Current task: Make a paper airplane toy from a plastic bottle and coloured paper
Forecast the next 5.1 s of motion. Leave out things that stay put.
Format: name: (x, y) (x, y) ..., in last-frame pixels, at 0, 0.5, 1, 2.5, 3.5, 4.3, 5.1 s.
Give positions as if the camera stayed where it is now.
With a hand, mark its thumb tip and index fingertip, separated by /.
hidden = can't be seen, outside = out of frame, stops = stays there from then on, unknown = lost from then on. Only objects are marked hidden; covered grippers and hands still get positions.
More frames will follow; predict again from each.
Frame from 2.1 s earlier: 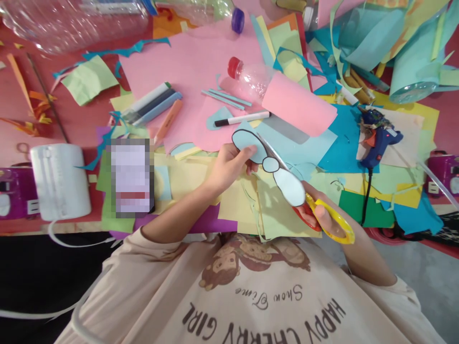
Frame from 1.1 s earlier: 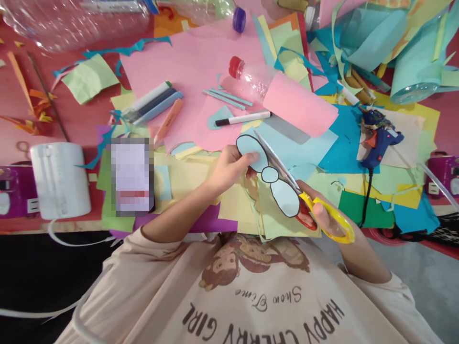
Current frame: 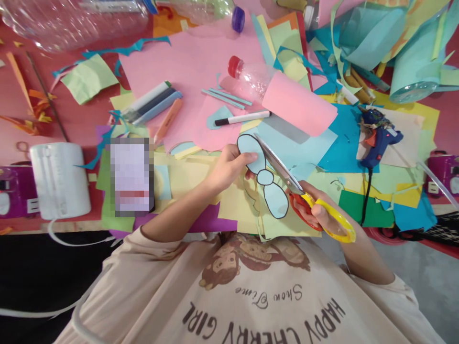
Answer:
light blue paper propeller cutout: (265, 178) (261, 182) (260, 186) (250, 185) (242, 190) (243, 191) (259, 171)
scissors with red and yellow handles: (299, 190) (298, 190) (297, 191) (301, 190) (307, 194) hidden (314, 135)
left hand: (261, 154)/(253, 169) (258, 152)/(250, 167) (261, 156)/(252, 170) (257, 150)/(243, 164) (260, 159)/(246, 170) (263, 162)/(247, 170) (257, 133)/(258, 154)

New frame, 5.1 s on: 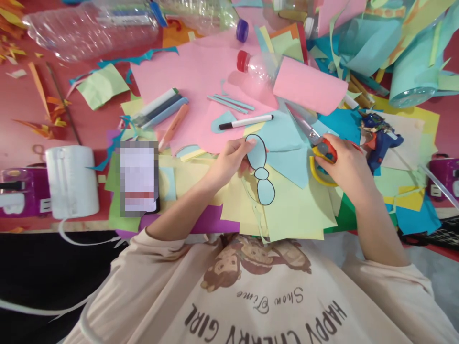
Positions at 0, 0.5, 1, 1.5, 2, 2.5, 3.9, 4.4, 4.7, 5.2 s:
light blue paper propeller cutout: (261, 173) (261, 143) (285, 151) (285, 155) (285, 149) (274, 162) (266, 151) stops
dark blue hot glue gun: (382, 139) (382, 139) (382, 139) (382, 139) (382, 139) (382, 139) (397, 136) (431, 157) (374, 138) (315, 155)
left hand: (260, 137)/(260, 157) (231, 128)/(252, 133) (268, 175)/(286, 168) (272, 183)/(286, 179) (271, 169)/(279, 158) (272, 173)/(281, 151) (266, 163)/(270, 133) (265, 163)/(269, 131) (263, 163)/(269, 129) (265, 164)/(268, 125)
right hand: (318, 156)/(320, 137) (271, 169)/(266, 140) (289, 144)/(274, 133) (287, 152)/(272, 135) (278, 160)/(276, 128) (270, 174)/(265, 134) (378, 156)/(392, 153) (389, 169)/(398, 161) (355, 163)/(348, 151) (305, 172)/(302, 176)

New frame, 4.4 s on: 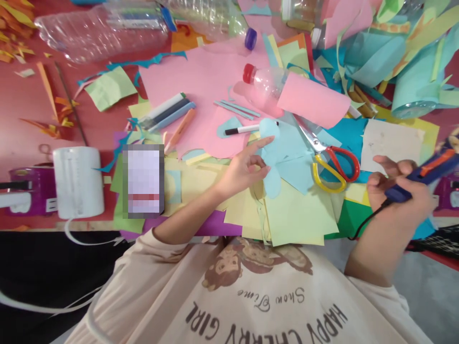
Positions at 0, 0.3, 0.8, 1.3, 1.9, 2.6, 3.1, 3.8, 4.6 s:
dark blue hot glue gun: (430, 172) (377, 152) (319, 165) (310, 168) (317, 167) (327, 163) (320, 164) (318, 170) (317, 175)
right hand: (390, 180)/(399, 173) (358, 174)/(351, 161) (309, 180)/(306, 183) (298, 182)/(300, 186) (302, 180)/(303, 183) (312, 177)/(311, 179) (305, 177)/(307, 179) (301, 182)/(306, 183) (301, 188)/(306, 191)

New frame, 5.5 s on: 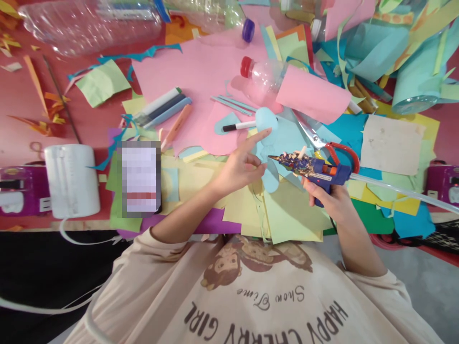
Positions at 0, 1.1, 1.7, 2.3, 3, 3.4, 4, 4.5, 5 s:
light blue paper propeller cutout: (268, 151) (267, 148) (267, 148) (266, 147) (249, 138) (248, 143) (262, 158) stops
dark blue hot glue gun: (318, 169) (428, 138) (425, 140) (369, 141) stops
red-capped bottle wrapped in pink paper: (296, 89) (296, 89) (296, 89) (296, 89) (319, 85) (319, 165) (313, 179) (310, 178) (305, 176)
left hand: (269, 166)/(273, 130) (266, 163)/(268, 125) (266, 163)/(269, 127) (262, 162)/(269, 125) (247, 150)/(248, 113) (248, 158)/(251, 119) (253, 174)/(269, 140) stops
right hand: (301, 183)/(305, 184) (403, 158)/(434, 179) (405, 163)/(442, 181) (379, 115)/(378, 114) (319, 123)/(343, 75) (328, 183)/(337, 153) (326, 191)/(329, 165) (325, 190)/(324, 165) (324, 189)/(320, 163)

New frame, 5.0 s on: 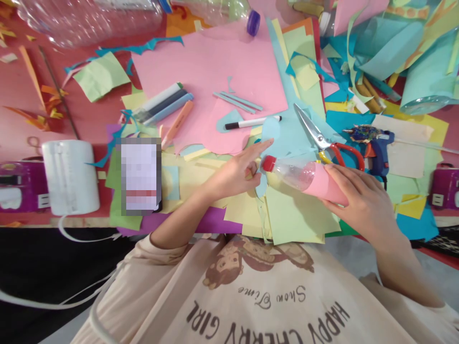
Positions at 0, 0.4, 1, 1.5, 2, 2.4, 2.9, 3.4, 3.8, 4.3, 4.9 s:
light blue paper propeller cutout: (265, 158) (264, 156) (267, 142) (264, 143) (264, 144) (264, 144) (263, 146) (259, 149) (266, 144) (277, 140) (272, 142)
red-capped bottle wrapped in pink paper: (310, 178) (309, 177) (309, 173) (305, 178) (302, 181) (301, 180) (298, 183) (295, 185) (300, 182) (307, 181) (301, 182)
left hand: (256, 174)/(276, 141) (255, 174)/(275, 140) (258, 163)/(267, 130) (248, 151)/(268, 142) (250, 154)/(269, 147) (243, 151)/(257, 134) (242, 148)/(264, 150) (243, 151)/(260, 133) (254, 158)/(271, 140) (256, 170)/(274, 143) (260, 182)/(278, 145)
right hand: (327, 190)/(325, 165) (326, 188)/(323, 163) (318, 191)/(328, 165) (307, 200)/(319, 170) (303, 200)/(314, 174) (302, 200)/(315, 173) (300, 202)/(312, 177) (299, 203)/(311, 178) (301, 202)/(314, 177) (304, 203)/(322, 177) (301, 202)/(318, 179)

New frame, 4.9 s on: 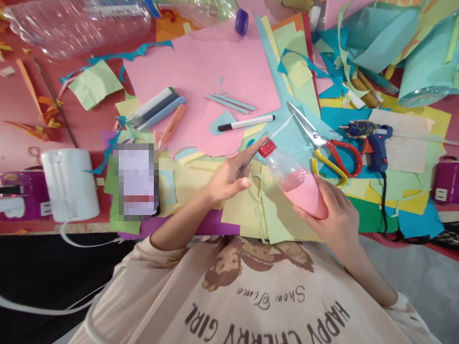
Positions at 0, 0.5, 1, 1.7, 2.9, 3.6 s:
light blue paper propeller cutout: (265, 142) (235, 167) (237, 178) (233, 137) (213, 73) (213, 73)
red-capped bottle wrapped in pink paper: (296, 182) (281, 194) (281, 198) (292, 135) (274, 64) (274, 64)
small light blue paper scrap: (222, 121) (222, 121) (222, 121) (222, 121) (228, 132) (273, 148)
left hand: (252, 184)/(271, 146) (192, 140)/(242, 108) (223, 158)/(264, 126) (225, 131)/(226, 114) (225, 125)/(217, 122) (275, 140)/(265, 141)
right hand: (297, 202)/(313, 178) (292, 209)/(299, 186) (291, 211)/(294, 189) (310, 148)/(303, 113) (263, 157)/(256, 155) (269, 154)/(271, 135)

